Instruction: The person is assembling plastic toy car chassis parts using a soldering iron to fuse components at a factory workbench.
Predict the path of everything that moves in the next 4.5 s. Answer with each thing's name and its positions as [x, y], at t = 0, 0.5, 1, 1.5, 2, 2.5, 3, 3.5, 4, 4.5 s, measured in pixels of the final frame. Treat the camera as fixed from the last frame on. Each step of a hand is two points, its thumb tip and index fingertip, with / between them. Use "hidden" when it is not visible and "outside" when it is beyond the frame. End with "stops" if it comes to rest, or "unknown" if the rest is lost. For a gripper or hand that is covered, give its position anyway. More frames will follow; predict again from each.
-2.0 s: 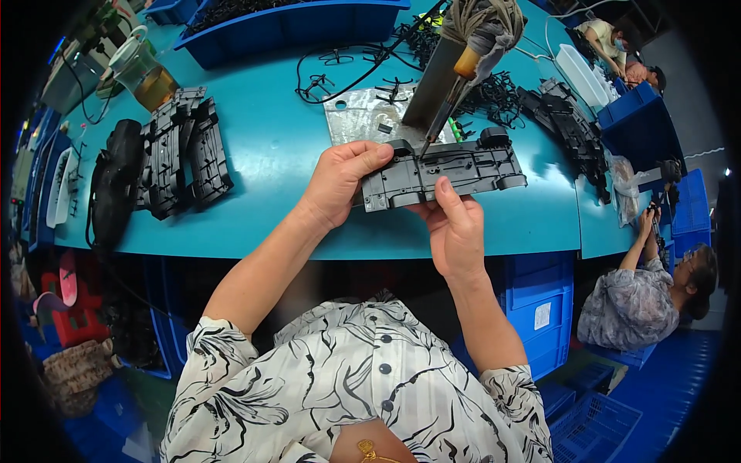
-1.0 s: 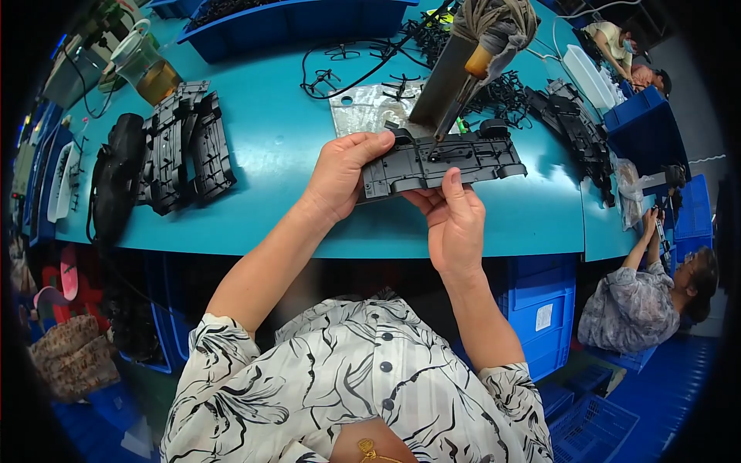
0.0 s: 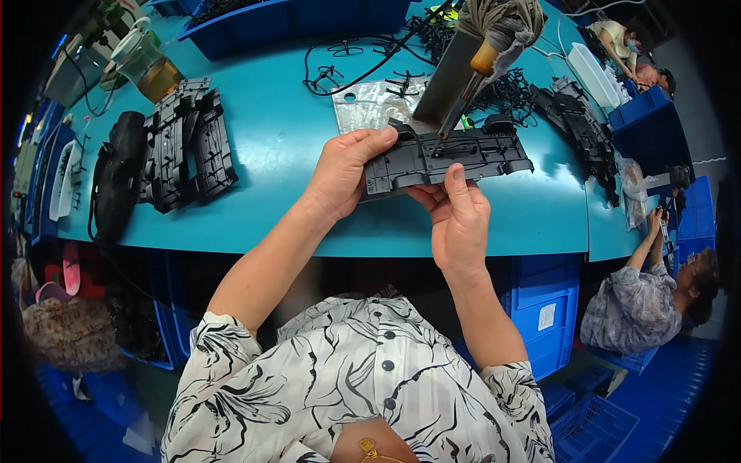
black plastic toy car chassis: [446, 159] [446, 158] [444, 157] [445, 155] [446, 160] [447, 150] [448, 148] [448, 146] [450, 144] [444, 155]
left hand: [390, 130]/[396, 142] [390, 129]/[395, 142] [391, 127]/[393, 142] [390, 127]/[393, 140] [394, 131]/[398, 140] [398, 117]/[401, 128] [398, 113]/[406, 124] [395, 112]/[406, 125] [399, 113]/[409, 126] [412, 119]/[417, 131]
right hand: [462, 166]/[432, 167] [462, 164]/[432, 164] [460, 163]/[432, 163] [462, 163]/[433, 162] [462, 169]/[433, 173] [462, 156]/[431, 162] [462, 154]/[430, 160] [460, 152]/[431, 159] [461, 151]/[434, 159] [469, 151]/[447, 154]

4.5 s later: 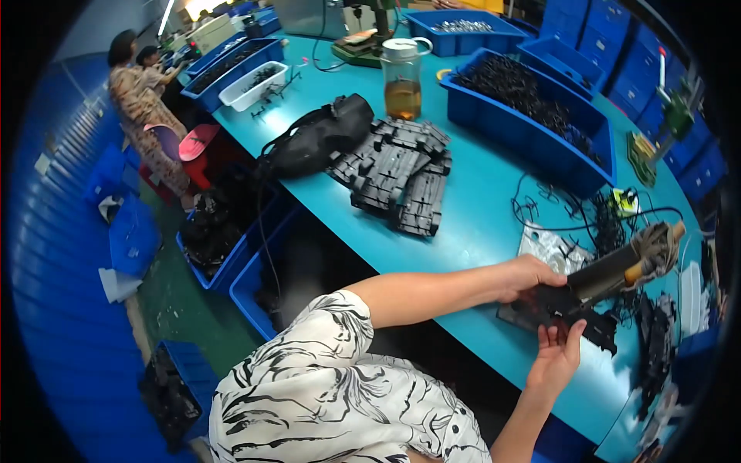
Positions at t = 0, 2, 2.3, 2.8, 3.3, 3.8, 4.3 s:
black plastic toy car chassis: [566, 315] [495, 388] [483, 374] [492, 358] [465, 382] [462, 396] [469, 400]
left hand: [564, 277]/[559, 287] [531, 327]/[531, 335] [513, 324]/[519, 324] [518, 310]/[522, 308] [486, 353]/[491, 352] [492, 365]/[496, 363] [493, 371]/[497, 368]
right hand: [583, 322]/[569, 315] [509, 382]/[521, 370] [531, 374]/[532, 366] [523, 339]/[534, 324] [502, 373]/[502, 369] [507, 387]/[504, 394] [502, 391]/[503, 384]

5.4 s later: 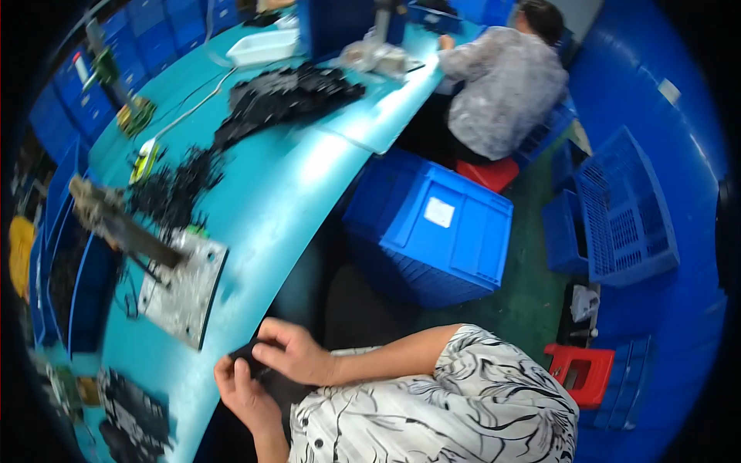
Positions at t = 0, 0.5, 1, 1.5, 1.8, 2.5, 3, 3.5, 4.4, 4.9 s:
black plastic toy car chassis: [251, 360] [281, 369] [279, 370] [275, 373] [269, 373] [262, 338] [263, 342] [247, 332] [228, 328] [227, 329]
left hand: [242, 361]/[237, 355] [260, 365]/[248, 363] [262, 364]/[253, 362] [253, 362]/[244, 359] [244, 360]/[237, 354] [233, 329]/[215, 309] [213, 325]/[221, 324] [195, 307]/[205, 306] [175, 287]/[190, 281] [174, 287]/[190, 281]
right hand: [260, 348]/[263, 345] [279, 343]/[280, 342] [275, 345]/[276, 345] [273, 349]/[274, 346] [260, 343]/[258, 335] [255, 328]/[247, 311] [251, 299]/[244, 298] [234, 283]/[228, 282] [214, 272]/[215, 273] [206, 273]/[212, 272]

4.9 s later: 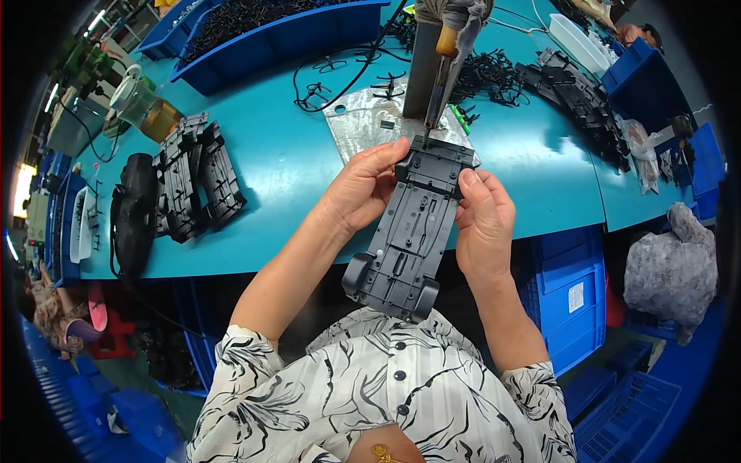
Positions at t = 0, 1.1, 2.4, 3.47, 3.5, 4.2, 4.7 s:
black plastic toy car chassis: [417, 226] [413, 226] [400, 223] stops
left hand: [401, 139]/[417, 149] [399, 138]/[423, 149] [374, 147]/[386, 152] stops
right hand: [468, 172]/[461, 171] [468, 165]/[460, 168] [448, 170]/[433, 167] [443, 165]/[432, 160] stops

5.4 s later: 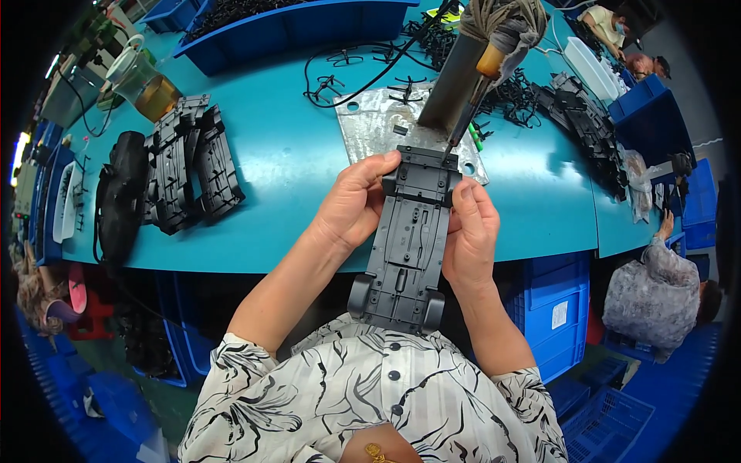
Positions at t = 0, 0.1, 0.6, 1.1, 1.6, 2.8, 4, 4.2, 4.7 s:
black plastic toy car chassis: [412, 236] [412, 236] [406, 235] [393, 260] [385, 287] [235, 145] hidden hidden hidden
stack of black toy car chassis: [191, 163] [191, 163] [191, 163] [191, 163] [191, 163] [194, 152] [161, 248] [161, 310] [200, 375]
left hand: [390, 152]/[403, 159] [390, 151]/[403, 159] [389, 154]/[399, 161] [386, 200]/[388, 203] [380, 221]/[376, 239] [170, 157]/[162, 173] [135, 275]/[154, 235] [124, 342]/[129, 300] [202, 392]/[199, 372]
right hand: [461, 183]/[448, 179] [462, 183]/[448, 178] [458, 188]/[443, 183] [440, 224]/[430, 210] [424, 229]/[423, 237] [219, 132]/[230, 137] [128, 264]/[125, 195] [124, 274]/[122, 234] [249, 204]/[255, 186]

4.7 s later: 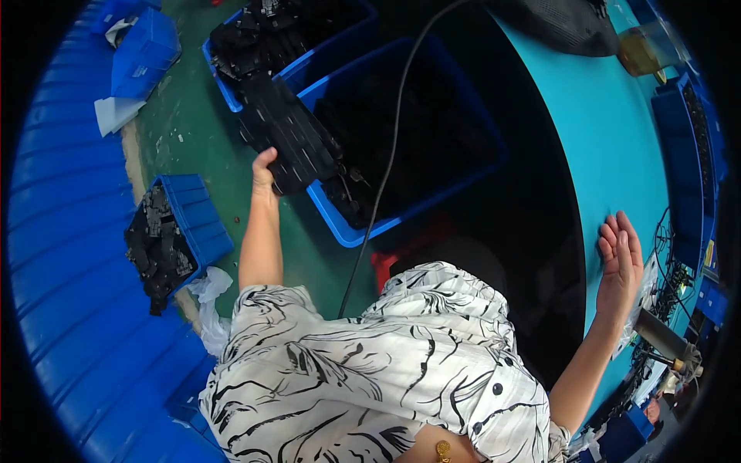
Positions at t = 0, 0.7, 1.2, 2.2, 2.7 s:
stack of black toy car chassis: [289, 133] [324, 134] [325, 133] hidden hidden
left hand: [274, 149]/[290, 129] [316, 139]/[290, 136] [333, 157]/[314, 134] outside [550, 347]/[555, 356]
right hand: [625, 233]/[620, 215] [627, 235]/[630, 223] [622, 235]/[626, 223] [560, 365]/[566, 361] [611, 391]/[624, 398]

